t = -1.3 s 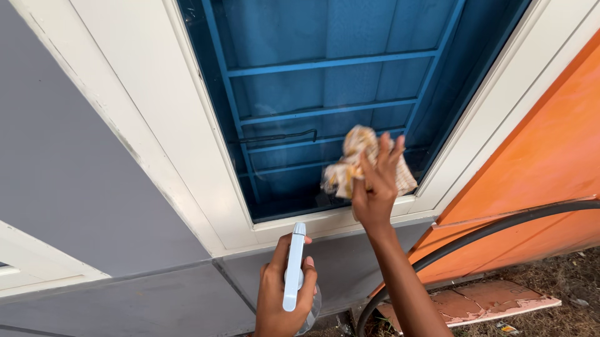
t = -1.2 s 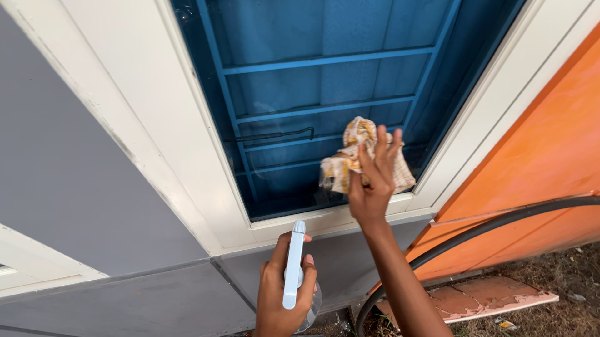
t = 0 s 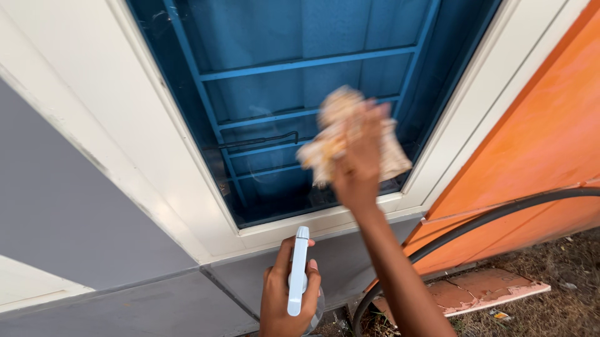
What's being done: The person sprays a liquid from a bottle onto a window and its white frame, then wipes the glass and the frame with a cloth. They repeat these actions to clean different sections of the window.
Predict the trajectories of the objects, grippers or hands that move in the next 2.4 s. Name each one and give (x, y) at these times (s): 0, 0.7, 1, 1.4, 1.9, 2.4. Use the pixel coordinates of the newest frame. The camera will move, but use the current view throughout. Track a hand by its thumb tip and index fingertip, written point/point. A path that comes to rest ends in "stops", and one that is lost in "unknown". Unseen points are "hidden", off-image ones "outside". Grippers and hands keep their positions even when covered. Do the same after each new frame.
clear spray bottle with pale blue trigger head: (300, 280) (301, 280) (306, 276) (310, 259) (306, 254) (332, 248)
cream and yellow patterned cloth: (351, 140) (341, 174) (406, 137) (367, 184) (364, 196) (365, 175)
left hand: (313, 267)/(311, 240) (315, 267)/(314, 242) (319, 261)/(319, 238) (324, 245)/(324, 224) (321, 238)/(321, 218) (347, 234)/(348, 214)
right hand: (343, 151)/(341, 124) (337, 179)/(333, 159) (396, 146)/(407, 118) (361, 187)/(365, 164) (357, 196)/(360, 176) (359, 181)/(365, 154)

